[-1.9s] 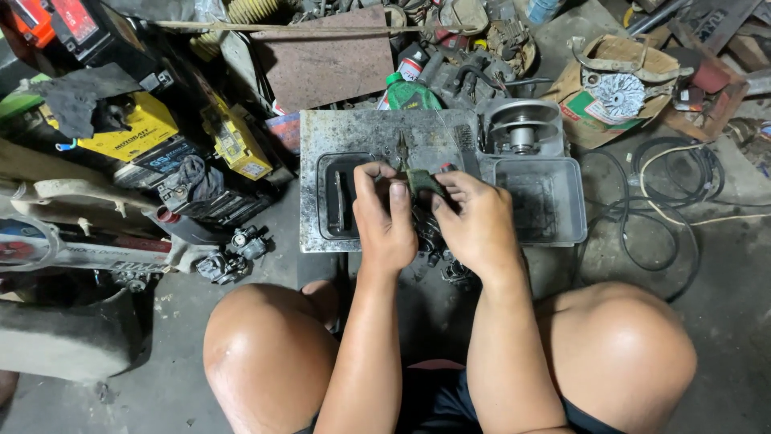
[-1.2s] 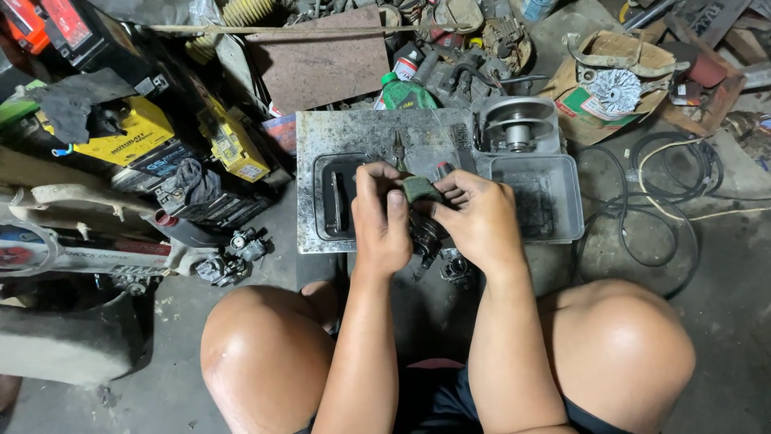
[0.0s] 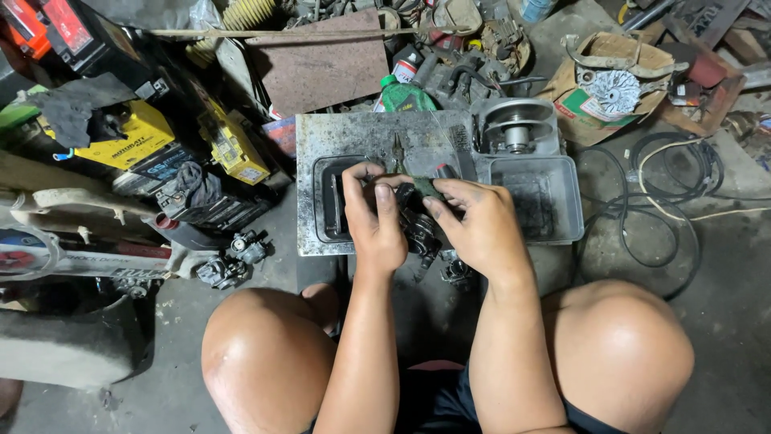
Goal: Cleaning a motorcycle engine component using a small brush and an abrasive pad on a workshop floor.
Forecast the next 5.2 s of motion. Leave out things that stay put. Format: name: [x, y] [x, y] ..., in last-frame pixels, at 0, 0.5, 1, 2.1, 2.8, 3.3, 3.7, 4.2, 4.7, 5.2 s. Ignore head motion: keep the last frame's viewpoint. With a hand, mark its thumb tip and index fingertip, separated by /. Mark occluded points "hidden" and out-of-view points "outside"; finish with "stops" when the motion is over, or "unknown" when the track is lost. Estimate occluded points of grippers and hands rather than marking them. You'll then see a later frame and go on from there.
black metal carburetor: [414, 219] [397, 224] [398, 228] [417, 225] [430, 226] [427, 225] [418, 193] [416, 180] [395, 183] [389, 196]
green abrasive pad: [424, 186] [444, 190] [413, 198] [440, 187] [440, 207] [444, 194] [457, 182] [459, 179] [429, 181] [433, 203]
left hand: [379, 186]/[382, 172] [327, 181]/[361, 166] [329, 179]/[362, 164] [376, 192]/[379, 146] [420, 197]/[413, 146] [403, 204]/[396, 145] [419, 219]/[376, 149] [446, 216]/[371, 152] [401, 191]/[364, 151] [335, 203]/[372, 148]
right hand: [433, 203]/[432, 186] [457, 185]/[442, 174] [418, 209]/[417, 198] [436, 197]/[441, 193] [454, 222]/[443, 199] [442, 210]/[436, 197] [450, 186]/[447, 169] [452, 174]/[451, 163] [444, 182]/[434, 177] [456, 183]/[442, 172]

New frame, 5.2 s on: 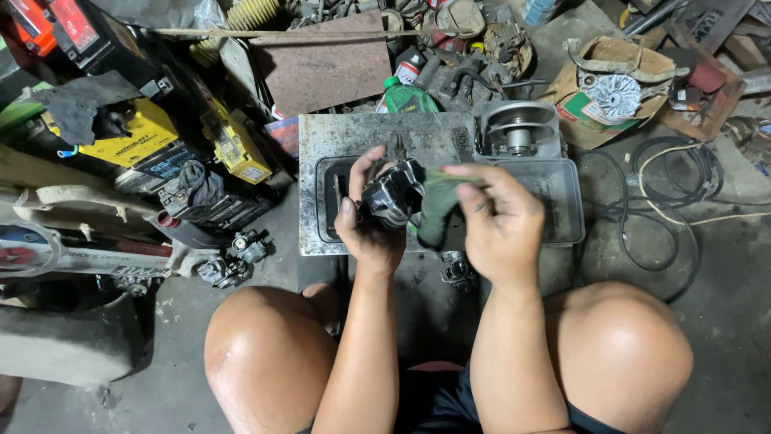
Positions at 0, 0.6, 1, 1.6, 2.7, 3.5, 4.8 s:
black metal carburetor: [394, 194] [415, 214] [414, 218] [406, 213] [408, 208] [412, 203] [408, 195]
green abrasive pad: [438, 201] [432, 174] [413, 202] [419, 185] [459, 178] [446, 210] [445, 197]
left hand: [340, 200]/[377, 146] [421, 239]/[407, 161] [412, 233]/[391, 156] [398, 216]/[372, 156] [408, 232]/[380, 153] [421, 228]/[385, 154] [435, 226]/[378, 148]
right hand: [462, 182]/[448, 170] [452, 184]/[451, 165] [445, 202]/[429, 203] [440, 219]/[422, 186] [465, 191]/[455, 177] [462, 209]/[449, 196] [442, 200]/[449, 176]

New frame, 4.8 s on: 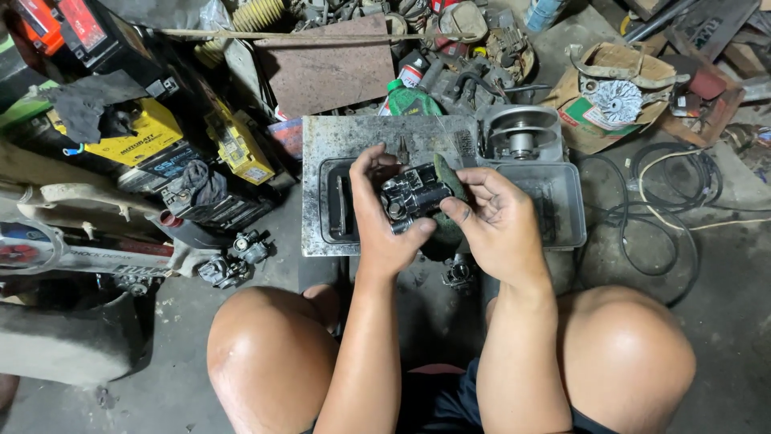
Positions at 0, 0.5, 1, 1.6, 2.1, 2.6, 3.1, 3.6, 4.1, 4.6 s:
black metal carburetor: [413, 197] [403, 188] [395, 196] [409, 202] [410, 213] [409, 217] [416, 225] [416, 220] [401, 220] [396, 218]
green abrasive pad: [449, 199] [429, 194] [437, 226] [434, 234] [445, 250] [440, 254] [442, 254] [430, 232] [416, 216] [432, 221]
left hand: [440, 228]/[383, 150] [349, 179]/[387, 152] [344, 195]/[393, 165] [382, 193]/[405, 175] [428, 197]/[417, 202] [423, 191]/[405, 178] [410, 186]/[416, 176] [402, 178]/[402, 177] [373, 199]/[384, 164] [356, 212]/[375, 162]
right hand: [447, 203]/[454, 178] [424, 208]/[437, 179] [433, 202]/[431, 194] [426, 239]/[412, 222] [440, 241]/[429, 229] [439, 235]/[421, 234] [429, 233]/[415, 229] [436, 227]/[411, 224] [421, 217]/[409, 213] [436, 197]/[427, 189]

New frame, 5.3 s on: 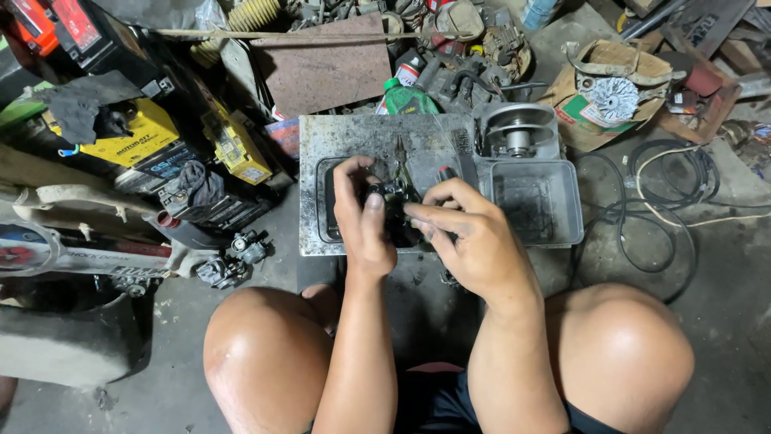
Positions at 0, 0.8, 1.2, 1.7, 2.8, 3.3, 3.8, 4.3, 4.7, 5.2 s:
black metal carburetor: [395, 217] [403, 214] [409, 229] [406, 226] [410, 254] [405, 259] [409, 266] [401, 242] [397, 235] [397, 229]
green abrasive pad: [413, 205] [444, 227] [415, 204] [426, 211] [440, 246] [443, 251] [454, 282] [449, 250] [451, 242] [449, 229]
left hand: [377, 196]/[370, 159] [390, 195]/[378, 159] [376, 206]/[400, 157] [368, 198]/[391, 155] [387, 224]/[429, 169] [370, 222]/[439, 163] [383, 219]/[462, 173] [369, 201]/[427, 150] [361, 196]/[410, 145] [358, 193]/[398, 146]
right hand: [424, 219]/[402, 209] [451, 201]/[439, 195] [432, 208]/[422, 204] [438, 209]/[426, 205] [434, 239]/[425, 223] [425, 263]/[411, 235] [427, 264]/[428, 242] [430, 212]/[428, 208] [429, 258]/[428, 218] [422, 274]/[423, 205]

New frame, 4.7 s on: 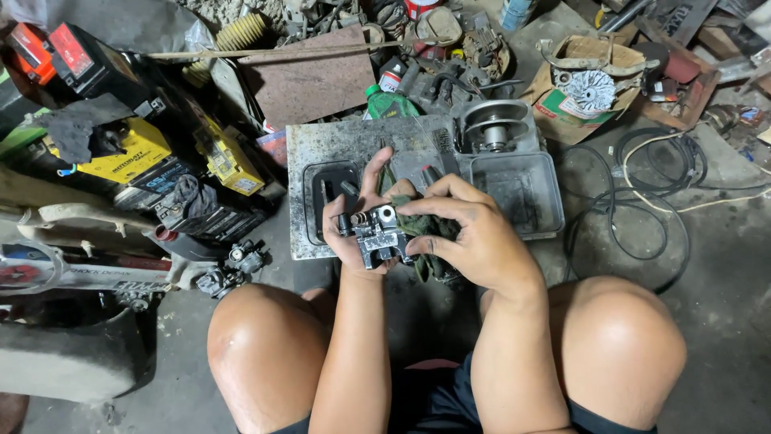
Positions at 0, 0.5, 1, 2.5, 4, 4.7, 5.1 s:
black metal carburetor: [378, 234] [378, 229] [379, 224] [371, 236] [363, 231] [371, 217] [376, 201]
green abrasive pad: [425, 235] [424, 224] [428, 218] [408, 227] [400, 218] [404, 200] [393, 198]
left hand: [340, 198]/[386, 148] [339, 196]/[375, 149] [333, 197]/[369, 150] [321, 215]/[350, 149] [312, 216]/[340, 144] [310, 193]/[347, 150] [324, 187]/[356, 162]
right hand: [405, 251]/[402, 214] [401, 269]/[399, 203] [404, 250]/[413, 214] [396, 266]/[398, 220] [390, 260]/[389, 217] [388, 241]/[391, 199] [383, 222]/[382, 191]

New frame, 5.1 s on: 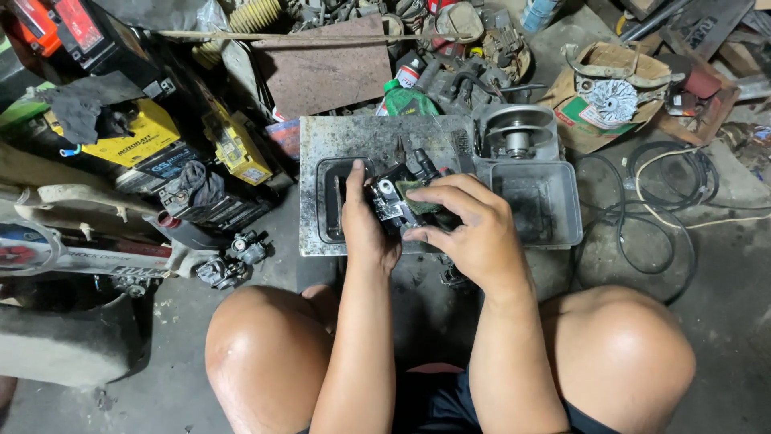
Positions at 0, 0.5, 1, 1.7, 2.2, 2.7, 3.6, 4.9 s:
black metal carburetor: [395, 199] [387, 202] [396, 212] [394, 215] [415, 243] [406, 223] [412, 223] [419, 227]
green abrasive pad: [419, 199] [441, 207] [436, 230] [456, 202] [449, 206] [427, 200] [428, 190] [429, 190]
left hand: [343, 181]/[377, 157] [348, 180]/[371, 169] [364, 177]/[386, 181] [355, 182]/[382, 186] [395, 195]/[416, 197] [386, 185]/[405, 181] [381, 188]/[404, 176] [391, 190]/[408, 182]
right hand: [407, 224]/[407, 191] [440, 206]/[431, 184] [426, 230]/[425, 213] [475, 193]/[492, 172] [470, 204]/[468, 205] [454, 260]/[444, 244] [445, 231]/[453, 190] [454, 227]/[448, 189]

